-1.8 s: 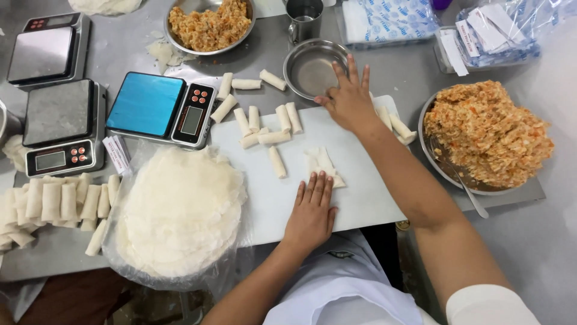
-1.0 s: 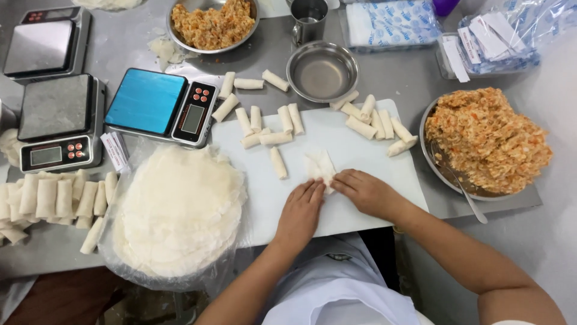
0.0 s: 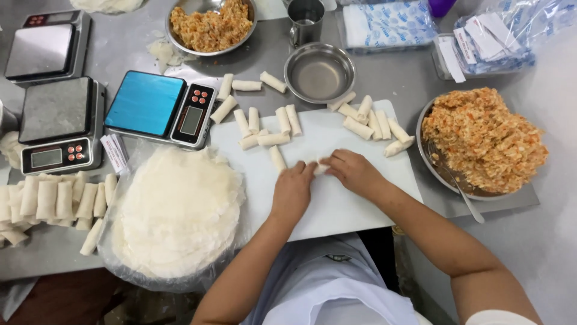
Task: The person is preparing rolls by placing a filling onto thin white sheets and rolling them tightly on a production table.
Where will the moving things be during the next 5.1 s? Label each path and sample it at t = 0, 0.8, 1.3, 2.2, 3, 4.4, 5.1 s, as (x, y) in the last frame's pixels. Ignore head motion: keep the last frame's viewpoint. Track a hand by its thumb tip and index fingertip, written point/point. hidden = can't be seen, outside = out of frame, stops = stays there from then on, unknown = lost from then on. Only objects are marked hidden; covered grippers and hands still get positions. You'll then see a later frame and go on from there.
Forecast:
white spring roll: (320, 168) (323, 176) (277, 160) stops
white spring roll wrapper: hidden hidden hidden (267, 190) (343, 186) stops
metal fork: (458, 188) (458, 188) (458, 188) (458, 188) (457, 177) (371, 201) (442, 169)
left hand: (310, 176)/(315, 164) (311, 182)/(317, 173) (209, 180)/(209, 179) (259, 180)/(251, 160) (333, 225)/(337, 209) (324, 223)/(326, 220) (323, 225)/(327, 219)
right hand: (325, 171)/(323, 163) (329, 175)/(326, 170) (257, 199)/(250, 142) (285, 161)/(282, 166) (465, 194)/(472, 190) (404, 214)/(388, 206) (459, 194)/(452, 180)

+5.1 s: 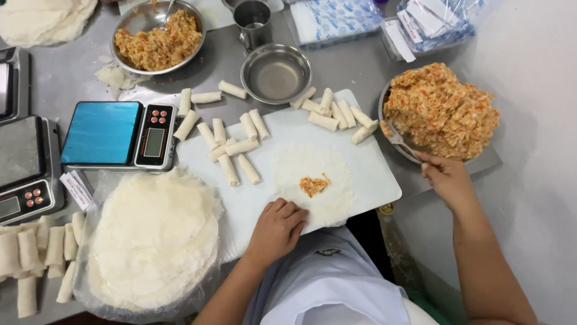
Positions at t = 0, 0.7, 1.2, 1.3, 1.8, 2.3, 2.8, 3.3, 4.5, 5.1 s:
white spring roll wrapper: (314, 182) (318, 156) (311, 167) (313, 168) (303, 170) (306, 172) (305, 170) (304, 165) (296, 191) (235, 107)
left hand: (303, 223)/(306, 216) (308, 179)/(311, 155) (292, 189)/(303, 180) (294, 193)/(303, 178) (301, 199)/(307, 183) (311, 204)/(306, 178) (313, 206)/(308, 178) (291, 180)/(296, 165) (277, 192)/(270, 168) (207, 185)/(213, 185)
right hand: (426, 168)/(417, 155) (339, 181)/(344, 145) (333, 165)/(344, 161) (331, 175)/(353, 181) (316, 192)/(312, 176) (274, 154)/(261, 139) (302, 173)/(291, 143) (311, 174)/(311, 166) (289, 204)/(290, 192) (235, 202)/(224, 172)

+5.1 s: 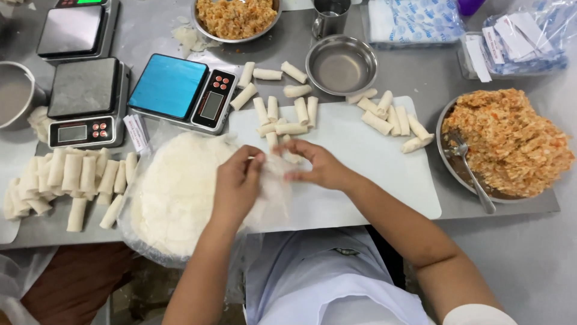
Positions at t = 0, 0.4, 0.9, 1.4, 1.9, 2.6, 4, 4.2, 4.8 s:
white spring roll wrapper: (273, 176) (317, 170) (348, 171) (356, 180) (356, 180) (356, 180) (366, 166) (356, 161) (349, 159)
torn white wrapper piece: hidden (279, 182) (279, 182) (279, 182) (294, 196) (222, 171) hidden hidden hidden
metal fork: (470, 173) (470, 173) (470, 173) (470, 173) (475, 146) (457, 165) (471, 153) (476, 173) (476, 173)
left hand: (261, 158)/(266, 159) (319, 187)/(313, 164) (319, 150)/(351, 149) (306, 197)/(306, 186) (254, 195)/(257, 191) (328, 203)/(338, 199) (342, 154)/(346, 144) (350, 185)/(364, 173) (339, 185)/(347, 174)
right hand: (282, 180)/(277, 149) (320, 163)/(322, 157) (366, 181)/(367, 155) (412, 172)/(421, 160) (490, 184)/(482, 156) (474, 187)/(467, 175) (463, 171)/(474, 162) (363, 193)/(369, 170) (361, 178)/(359, 174)

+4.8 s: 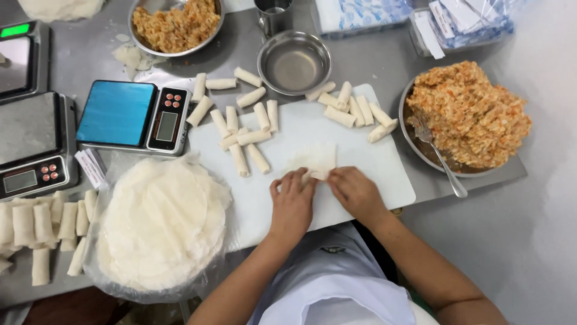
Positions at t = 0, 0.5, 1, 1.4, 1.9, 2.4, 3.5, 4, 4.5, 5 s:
white spring roll wrapper: (315, 162) (319, 165) (318, 162) (318, 164) (319, 162) (319, 154) (270, 138) (255, 101) stops
white spring roll wrapper: hidden hidden hidden hidden hidden hidden (159, 210) (319, 203) (332, 173) (332, 172)
metal fork: (440, 159) (440, 159) (440, 159) (440, 159) (440, 159) (440, 159) (440, 159) (440, 159) (437, 152) (447, 142)
left hand: (308, 191)/(315, 178) (331, 205)/(327, 174) (328, 204)/(326, 176) (328, 204)/(325, 176) (306, 174)/(312, 166) (302, 167)/(311, 157) (196, 225)/(193, 215) (271, 191)/(275, 192) (325, 209)/(333, 195) (323, 207)/(328, 193)
right hand: (328, 181)/(326, 177) (328, 167)/(322, 144) (322, 140)/(306, 117) (317, 167)/(311, 135) (326, 166)/(325, 158) (323, 165)/(323, 154) (268, 154)/(260, 110) (324, 184)/(317, 169) (430, 166)/(455, 165) (468, 178)/(454, 152)

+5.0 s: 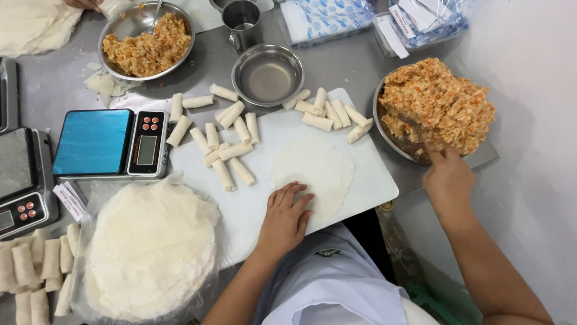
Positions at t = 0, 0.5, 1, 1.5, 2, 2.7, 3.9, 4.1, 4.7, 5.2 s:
white spring roll wrapper: (313, 176) (313, 177) (313, 159) (311, 160) (296, 162) (301, 166) (299, 162) (300, 162) (295, 147) (305, 176)
metal fork: (419, 134) (338, 181) (417, 151) stops
left hand: (308, 211)/(312, 197) (308, 215)/(307, 215) (310, 190)/(322, 176) (301, 182)/(309, 174) (284, 188)/(288, 179) (314, 207)/(305, 176) (289, 184)/(296, 168) (285, 170)/(290, 164) (282, 159)/(282, 146) (291, 187)/(290, 160)
right hand: (443, 166)/(428, 142) (375, 190)/(360, 193) (350, 157)/(350, 148) (329, 172)/(335, 170) (314, 176)/(306, 171) (266, 103)/(277, 104) (306, 178)/(303, 170) (307, 159)/(306, 157) (299, 152)/(293, 138) (298, 189)/(294, 167)

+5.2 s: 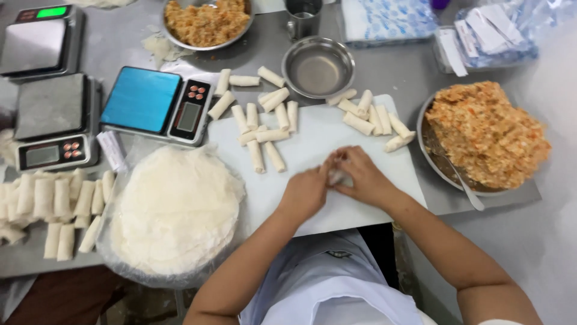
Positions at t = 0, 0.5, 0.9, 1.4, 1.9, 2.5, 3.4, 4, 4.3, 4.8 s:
white spring roll wrapper: (334, 177) (265, 114) stops
white spring roll wrapper: hidden (180, 188) (311, 204) (350, 189) (346, 186) stops
metal fork: (458, 176) (458, 176) (458, 176) (458, 176) (452, 170) (467, 164) (477, 182) (501, 194) (490, 193) (483, 194)
left hand: (323, 185)/(328, 158) (167, 203)/(171, 199) (298, 216)/(295, 202) (328, 219)/(330, 209) (339, 217)/(343, 203) (335, 212)/(343, 202) (332, 209)/(344, 196) (417, 208)/(441, 200) (435, 200)/(441, 201) (358, 201)/(365, 189)
right hand: (329, 188)/(330, 165) (257, 182)/(249, 148) (316, 172)/(319, 169) (378, 221)/(380, 212) (456, 194)/(464, 179) (497, 204)/(472, 179) (516, 227)/(490, 193) (556, 241)/(520, 210) (550, 227)/(513, 206) (517, 221)/(495, 204)

